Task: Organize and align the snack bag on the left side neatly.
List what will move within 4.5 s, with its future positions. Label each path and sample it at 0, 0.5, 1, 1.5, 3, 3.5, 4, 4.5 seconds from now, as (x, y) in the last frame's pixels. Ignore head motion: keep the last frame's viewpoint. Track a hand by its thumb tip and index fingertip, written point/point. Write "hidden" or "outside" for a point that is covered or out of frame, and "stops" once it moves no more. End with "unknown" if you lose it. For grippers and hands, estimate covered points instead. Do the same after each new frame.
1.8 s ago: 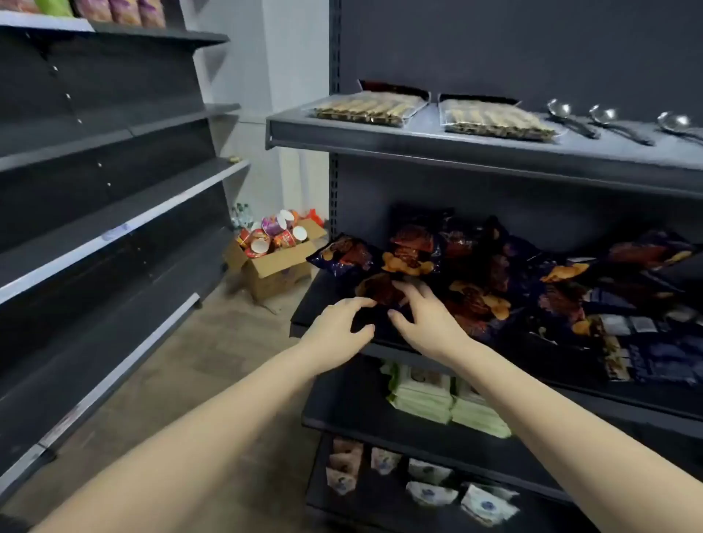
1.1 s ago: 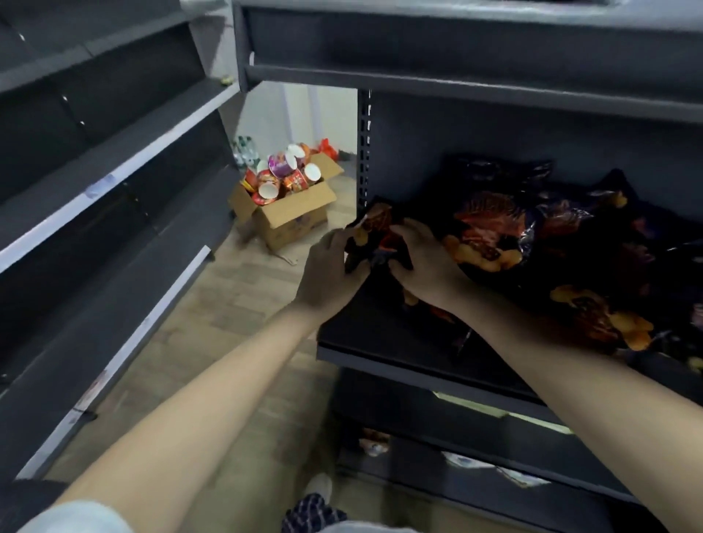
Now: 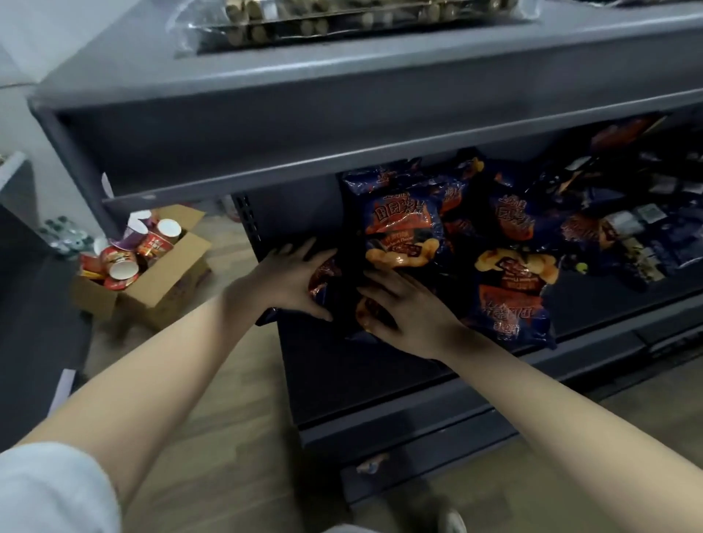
dark blue chip bag: (319, 284) (300, 279) (298, 285) (281, 287) (308, 241) (304, 221) stops
dark blue chip bag: (402, 230) (402, 230) (402, 230) (402, 230) (425, 228) (428, 230) (430, 225) (336, 245)
left hand: (329, 320)/(333, 245) (337, 291)/(292, 241) (330, 298)/(254, 254) (279, 307)/(245, 277) (318, 254)/(271, 217) (452, 235)/(397, 184) (449, 248)/(383, 197) (347, 287)/(281, 232)
right hand: (363, 318)/(362, 291) (357, 309)/(351, 279) (294, 291)/(288, 272) (296, 259)/(293, 247) (360, 251)/(353, 213) (492, 237)/(491, 199) (454, 267)/(457, 213) (373, 291)/(366, 222)

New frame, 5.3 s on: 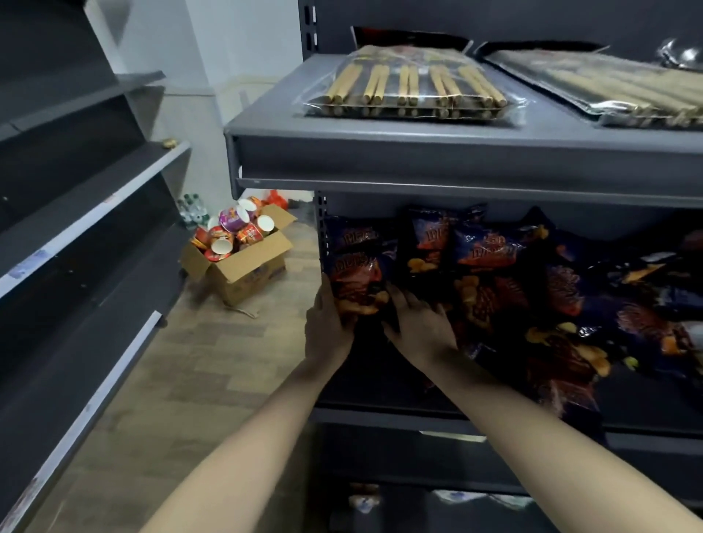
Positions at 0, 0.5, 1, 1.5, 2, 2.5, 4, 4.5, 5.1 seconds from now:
dark blue chip bag: (359, 282) (359, 277) (362, 275) (361, 272) (359, 276) (367, 264) stops
dark blue chip bag: (431, 346) (440, 338) (450, 332) (448, 335) (444, 337) (462, 336) (405, 319) (313, 319) (369, 336)
left hand: (354, 311)/(328, 269) (351, 319)/(326, 270) (358, 316)/(333, 265) (345, 316)/(342, 266) (345, 320)/(337, 264) (471, 351)/(462, 278) (388, 286)/(372, 279) (274, 330)/(281, 329) (361, 370)/(330, 294)
right hand: (384, 320)/(390, 280) (388, 324)/(393, 313) (397, 325)/(401, 318) (400, 314)/(412, 311) (470, 328)/(483, 325) (470, 370)/(493, 321) (448, 300)/(437, 248) (337, 341)/(345, 309) (369, 353)/(419, 288)

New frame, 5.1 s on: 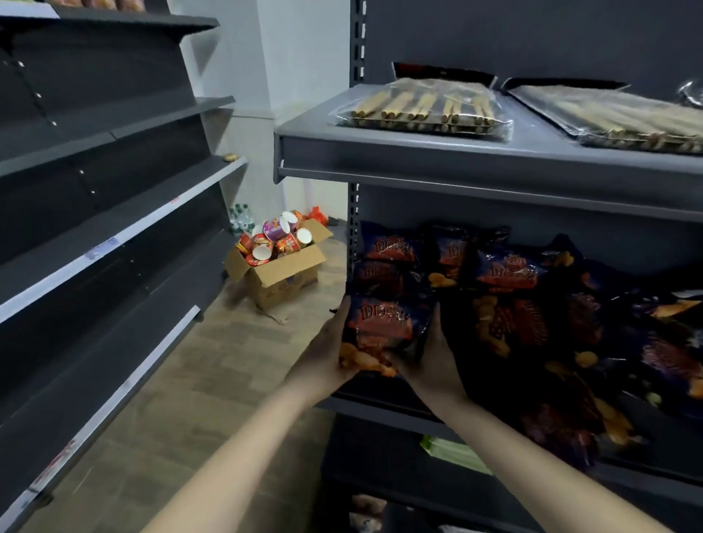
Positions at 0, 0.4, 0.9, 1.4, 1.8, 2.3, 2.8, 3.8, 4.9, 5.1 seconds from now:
dark blue chip bag: (381, 335) (374, 319) (385, 311) (388, 305) (387, 307) (387, 290) stops
dark blue chip bag: (577, 415) (577, 415) (577, 415) (577, 415) (577, 415) (559, 415) (558, 420) (562, 420) (387, 353) (381, 342)
left hand: (370, 365)/(349, 290) (355, 348)/(343, 289) (374, 340)/(357, 286) (376, 335)/(352, 286) (386, 338)/(363, 285) (558, 424)/(544, 351) (570, 440)/(543, 363) (533, 454)/(494, 435) (368, 317)/(361, 300) (377, 345)/(364, 302)
right hand: (379, 349)/(433, 296) (378, 351)/(424, 302) (391, 340)/(427, 300) (390, 339)/(436, 305) (407, 341)/(445, 300) (567, 408)/(595, 360) (566, 439)/(594, 394) (590, 402)/(591, 369) (391, 368)/(428, 323) (382, 354)/(419, 326)

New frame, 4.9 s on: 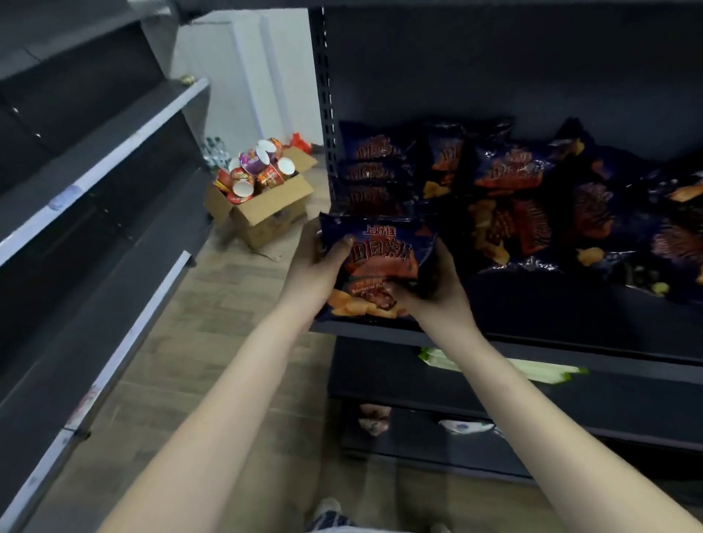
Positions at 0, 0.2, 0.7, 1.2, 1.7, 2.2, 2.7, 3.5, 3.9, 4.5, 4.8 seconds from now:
dark blue chip bag: (376, 269) (370, 260) (369, 256) (369, 251) (358, 259) stops
dark blue chip bag: (447, 159) (447, 159) (447, 159) (447, 159) (447, 159) (447, 159) (449, 164) (467, 142) stops
dark blue chip bag: (512, 170) (512, 170) (512, 170) (512, 170) (512, 170) (512, 170) (506, 172) (474, 185) (464, 183) stops
dark blue chip bag: (512, 231) (512, 231) (512, 231) (512, 231) (512, 231) (512, 231) (512, 231) (512, 231) (512, 231) (493, 256) (519, 285)
left hand: (351, 232)/(341, 214) (364, 262)/(347, 218) (356, 275)/(334, 236) (355, 272)/(328, 235) (452, 241)/(426, 195) (504, 239)/(463, 202) (488, 183)/(449, 161) (450, 202)/(418, 184) (450, 196)/(415, 169) (494, 251)/(456, 218) (524, 301)/(477, 254)
right hand: (381, 285)/(419, 234) (371, 272)/(410, 239) (382, 272)/(416, 238) (387, 278)/(417, 246) (484, 271)/(497, 238) (519, 261)/(541, 214) (507, 197)/(552, 156) (477, 216)/(511, 183) (477, 216)/(499, 178) (526, 253)/(545, 227) (555, 298)/(575, 259)

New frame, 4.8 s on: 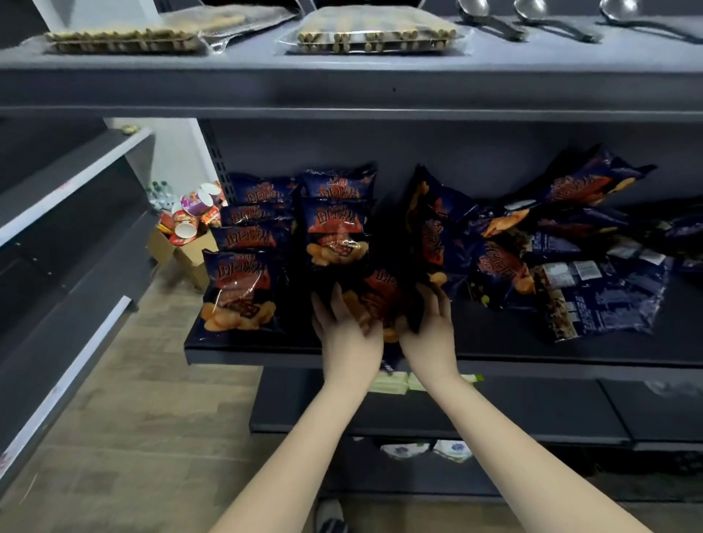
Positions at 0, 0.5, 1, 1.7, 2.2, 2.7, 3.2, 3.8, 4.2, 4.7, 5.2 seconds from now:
dark blue chip bag: (375, 304) (389, 314) (367, 301) (337, 255) (335, 252) (339, 260) (335, 259) (336, 261) (334, 260) (335, 250) (335, 250)
dark blue chip bag: (436, 245) (436, 245) (436, 245) (436, 245) (436, 245) (436, 245) (436, 245) (436, 245) (436, 245) (446, 240) (449, 236)
left hand: (373, 317)/(334, 280) (382, 318)/(347, 266) (359, 340)/(324, 261) (332, 293)/(319, 243) (343, 294)/(322, 246) (348, 299)/(340, 255) (354, 304)/(359, 264) (360, 299)/(351, 259) (359, 291)/(346, 256) (429, 201)/(408, 186) (430, 215)/(430, 208)
right hand: (400, 313)/(416, 279) (420, 333)/(440, 300) (382, 344)/(413, 294) (366, 303)/(370, 262) (363, 305)/(364, 271) (368, 301)/(383, 263) (371, 303)/(387, 271) (366, 304)/(363, 270) (370, 306)/(370, 265) (457, 251)/(472, 204) (485, 242)/(495, 206)

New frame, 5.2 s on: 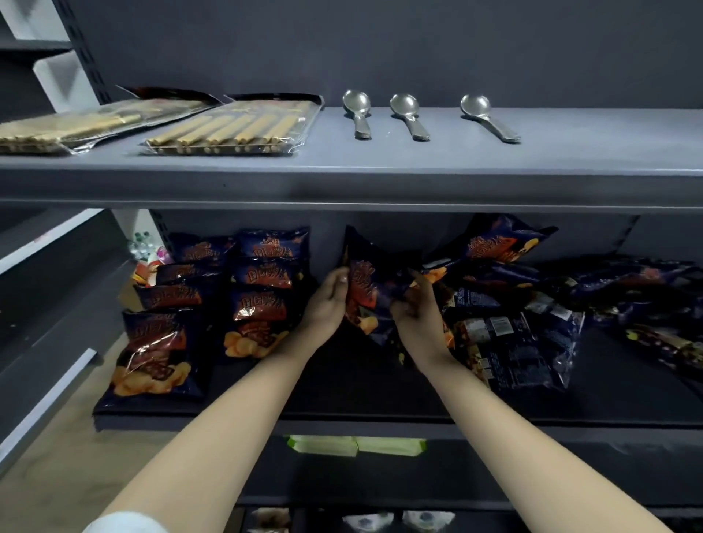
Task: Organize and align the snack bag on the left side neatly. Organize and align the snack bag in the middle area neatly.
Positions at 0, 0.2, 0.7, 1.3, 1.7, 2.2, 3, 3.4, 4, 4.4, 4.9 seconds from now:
dark blue chip bag: (371, 293) (343, 296) (259, 337) (264, 350) (261, 352) (259, 348) (252, 352) stops
dark blue chip bag: (432, 322) (432, 322) (432, 322) (432, 322) (432, 322) (432, 322) (401, 328) (436, 327) (460, 316) (463, 308) (463, 308)
dark blue chip bag: (363, 261) (363, 261) (363, 261) (363, 261) (363, 261) (363, 261) (363, 261) (363, 261) (363, 261) (363, 264) (355, 278)
left hand: (344, 275)/(350, 267) (335, 286)/(307, 259) (260, 362)/(211, 291) (260, 368)/(223, 324) (258, 369)/(221, 324) (257, 380)/(220, 332) (364, 332)/(349, 287) (416, 331)/(411, 291) (438, 319)/(434, 292) (375, 324)/(364, 300) (378, 358)/(368, 326)
right hand: (394, 300)/(403, 267) (380, 291)/(390, 262) (253, 384)/(273, 308) (247, 393)/(278, 333) (242, 390)/(280, 332) (246, 393)/(281, 331) (376, 340)/(388, 296) (409, 329)/(412, 284) (430, 318)/(433, 285) (368, 273)/(383, 239) (376, 282)/(362, 249)

